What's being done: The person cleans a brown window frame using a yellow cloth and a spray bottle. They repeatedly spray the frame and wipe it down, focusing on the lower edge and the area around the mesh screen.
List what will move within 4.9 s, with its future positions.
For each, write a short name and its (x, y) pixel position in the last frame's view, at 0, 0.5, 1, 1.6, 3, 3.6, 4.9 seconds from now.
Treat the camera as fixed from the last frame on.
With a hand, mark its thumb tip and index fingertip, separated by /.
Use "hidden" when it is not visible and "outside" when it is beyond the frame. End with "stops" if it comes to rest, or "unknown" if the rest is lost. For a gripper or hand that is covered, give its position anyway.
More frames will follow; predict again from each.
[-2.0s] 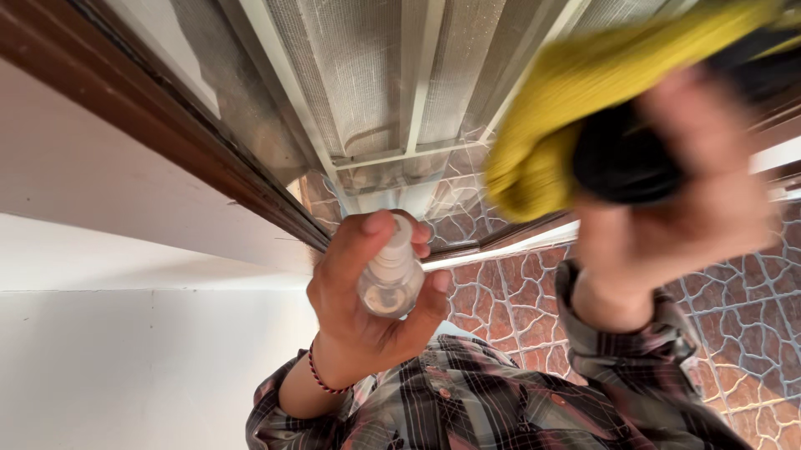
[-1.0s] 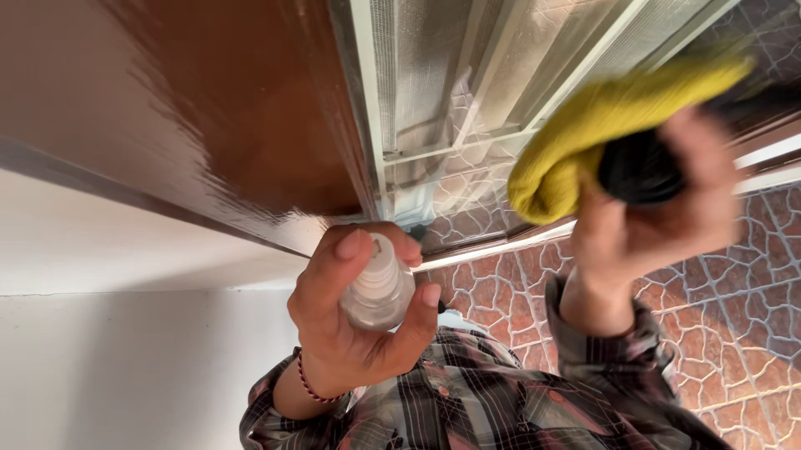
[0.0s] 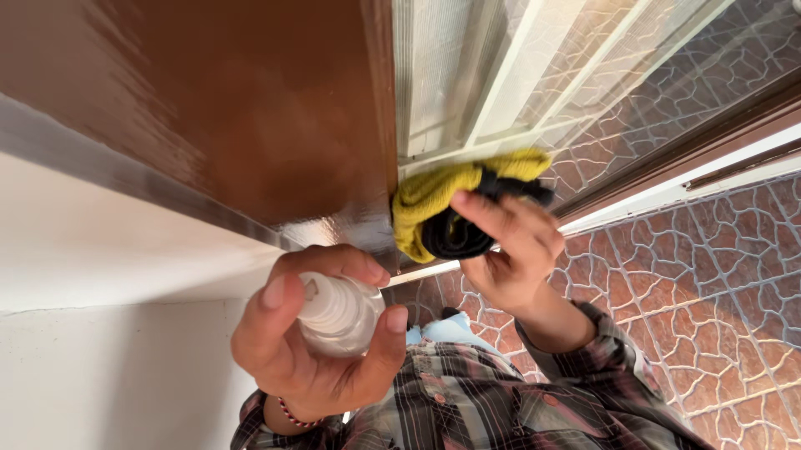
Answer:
small clear spray bottle: (335, 315) (316, 311) (317, 316) (339, 307) (406, 280) (411, 275) (438, 246)
yellow and black cloth: (456, 206) (424, 184) (432, 118) (446, 93) (537, 169) (515, 184) (578, 165)
left hand: (400, 303)/(283, 274) (379, 296)/(263, 249) (375, 299)/(271, 262) (392, 299)/(303, 248) (451, 281)/(403, 218) (454, 275)/(400, 213) (475, 253)/(442, 185)
right hand: (456, 219)/(466, 188) (430, 211)/(436, 176) (455, 166)/(469, 117) (468, 149)/(475, 89) (525, 184)/(548, 152) (508, 199)/(528, 169) (566, 177)/(602, 149)

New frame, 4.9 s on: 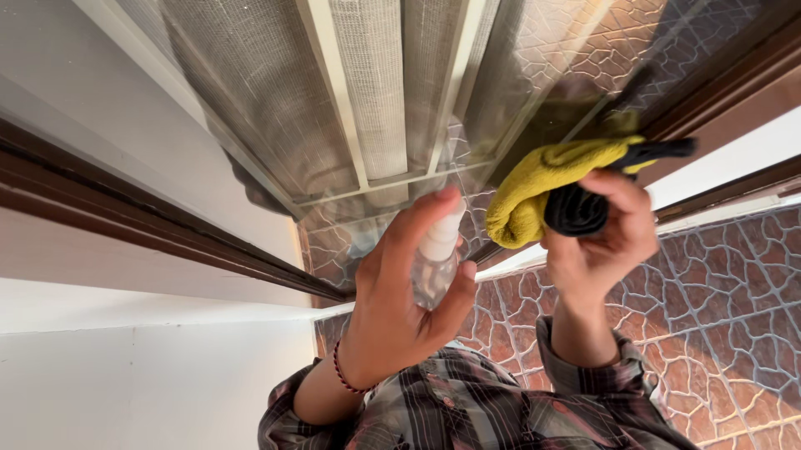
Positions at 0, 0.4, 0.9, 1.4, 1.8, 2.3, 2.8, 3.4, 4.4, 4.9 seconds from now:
small clear spray bottle: (436, 256) (438, 249) (429, 280) (432, 288) (419, 305) (393, 303) (388, 302) (374, 299) (375, 312) (378, 320)
yellow and black cloth: (563, 188) (565, 189) (533, 186) (591, 152) (496, 219) (456, 209) (563, 109) (593, 126) (459, 203) (487, 128)
left hand: (469, 265)/(442, 200) (473, 249)/(449, 197) (463, 292)/(433, 216) (459, 304)/(434, 240) (446, 313)/(430, 258) (424, 308)/(387, 260) (422, 303)/(382, 254) (408, 301)/(363, 255) (406, 316)/(363, 268) (410, 320)/(363, 275)
right hand: (552, 198)/(585, 174) (558, 198)/(593, 189) (514, 210)/(543, 181) (576, 175)/(611, 142) (492, 223)/(501, 203) (462, 233)/(466, 203) (553, 144)/(595, 92) (577, 146)/(630, 109) (454, 213)/(471, 183) (499, 149)/(520, 111)

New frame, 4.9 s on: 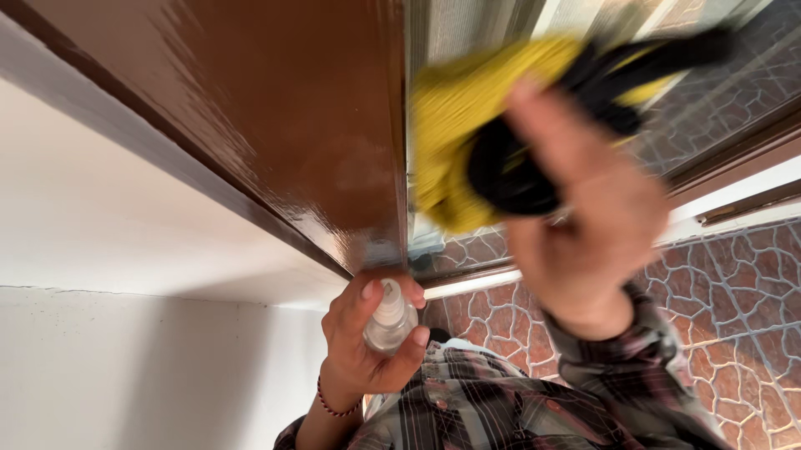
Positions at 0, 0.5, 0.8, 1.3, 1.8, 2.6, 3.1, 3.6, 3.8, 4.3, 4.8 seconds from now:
small clear spray bottle: (390, 320) (399, 326) (403, 329) (415, 320) (417, 315) (424, 314) (424, 309) (429, 308) (427, 307) (433, 311) (425, 317)
yellow and black cloth: (501, 135) (453, 231) (478, 196) (495, 213) (460, 256) (478, 243) (485, 246) (589, 165) (497, 236) (524, 180) (518, 180)
left hand: (423, 322)/(376, 276) (430, 329)/(392, 283) (433, 334)/(393, 285) (443, 326)/(416, 278) (443, 321)/(420, 273) (451, 322)/(423, 275) (452, 315)/(426, 269) (458, 316)/(433, 269) (458, 313)/(430, 267) (465, 316)/(430, 269) (457, 321)/(415, 278)
right hand: (514, 155)/(533, 118) (454, 243)/(453, 214) (485, 205)/(485, 172) (502, 228)/(514, 199) (465, 257)/(465, 241) (480, 247)/(480, 229) (488, 247)/(491, 233) (594, 185)/(621, 146) (498, 241)/(502, 224) (524, 198)/(547, 162) (515, 210)/(531, 169)

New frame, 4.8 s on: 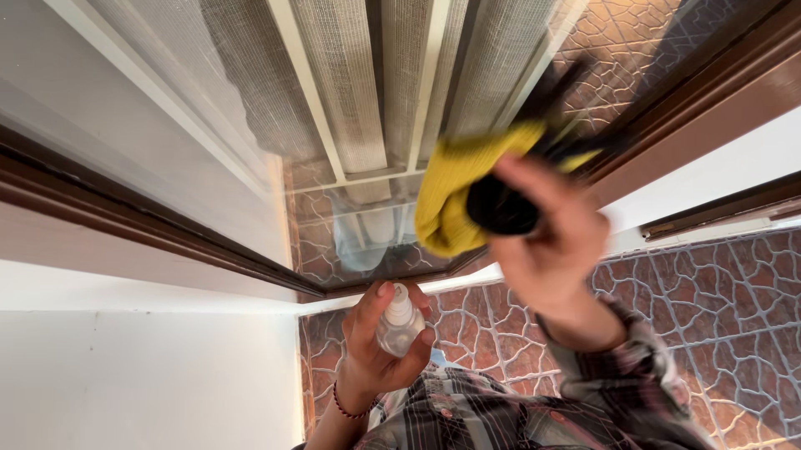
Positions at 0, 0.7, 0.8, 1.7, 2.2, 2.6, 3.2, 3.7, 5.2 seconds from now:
small clear spray bottle: (399, 323) (400, 329) (400, 326) (423, 295) (428, 299) (427, 290) (430, 289) (429, 295) (422, 301)
yellow and black cloth: (491, 188) (544, 167) (548, 169) (518, 226) (533, 224) (478, 251) (502, 237) (485, 241) (578, 198)
left hand: (430, 326)/(390, 283) (431, 330)/(394, 288) (430, 329)/(393, 284) (444, 309)/(431, 255) (448, 312)/(440, 260) (447, 297)/(436, 250) (455, 294)/(434, 254) (448, 310)/(435, 250) (442, 310)/(430, 268)
right hand: (487, 217)/(502, 178) (543, 188)/(561, 152) (552, 185)/(572, 148) (518, 232)/(536, 218) (527, 231)/(548, 212) (483, 258)/(486, 248) (503, 242)/(513, 231) (478, 244)/(489, 235) (573, 207)/(606, 187)

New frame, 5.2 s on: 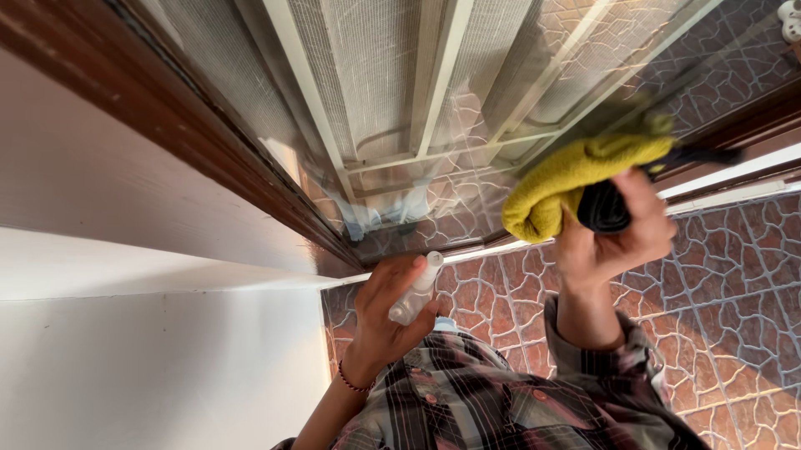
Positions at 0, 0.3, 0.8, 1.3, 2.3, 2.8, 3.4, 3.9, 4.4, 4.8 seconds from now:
small clear spray bottle: (414, 292) (412, 293) (409, 295) (397, 292) (380, 293) (373, 303) (374, 305) (368, 305) (382, 302) (389, 300)
yellow and black cloth: (583, 185) (477, 235) (525, 197) (466, 225) (441, 239) (432, 232) (443, 236) (429, 250) (484, 224) (459, 237)
left hand: (436, 301)/(423, 259) (434, 302)/(420, 260) (431, 303)/(415, 263) (418, 297)/(399, 258) (403, 297)/(379, 260) (397, 307)/(371, 273) (396, 309)/(371, 275) (390, 309)/(364, 277) (403, 306)/(378, 274) (409, 303)/(388, 271)
right hand: (578, 194)/(615, 173) (468, 235)/(478, 226) (516, 211)/(542, 185) (462, 229)/(472, 214) (441, 245)/(447, 232) (431, 234)/(439, 217) (446, 242)/(449, 222) (427, 253)/(427, 240) (472, 235)/(491, 216) (456, 248)/(461, 231)

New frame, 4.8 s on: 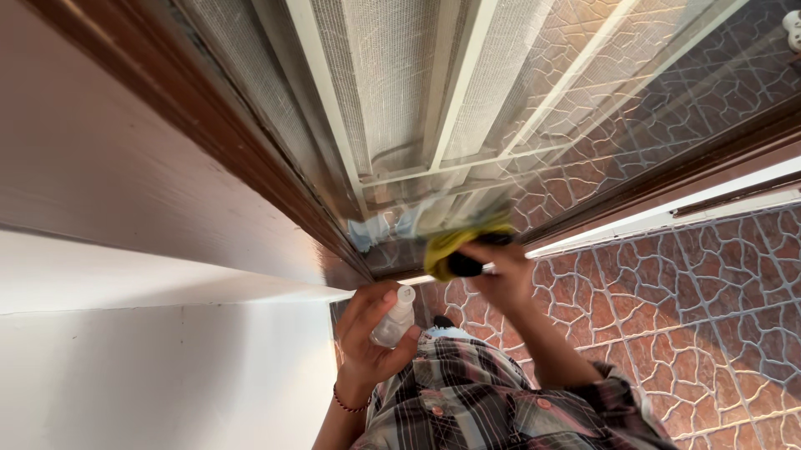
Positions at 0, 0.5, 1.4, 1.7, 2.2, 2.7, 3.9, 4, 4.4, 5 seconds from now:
small clear spray bottle: (394, 319) (399, 317) (403, 320) (407, 320) (405, 319) (408, 321) (388, 327) (384, 326) stops
yellow and black cloth: (463, 251) (462, 255) (454, 256) (492, 218) (466, 245) (475, 237) (462, 226) (470, 213) (439, 251) (445, 253)
left hand: (415, 321)/(392, 291) (423, 320)/(401, 287) (424, 323)/(405, 292) (425, 324)/(406, 293) (427, 322)/(406, 290) (431, 324)/(407, 292) (413, 325)/(383, 299) (408, 325)/(380, 298) (398, 327)/(372, 297) (401, 326)/(377, 295)
right hand: (461, 261)/(465, 245) (459, 259)/(467, 249) (456, 259)/(458, 245) (485, 233)/(497, 211) (474, 251)/(467, 240) (480, 237)/(477, 223) (467, 235)/(471, 212) (478, 218)/(486, 195) (445, 257)/(436, 242) (446, 256)/(447, 245)

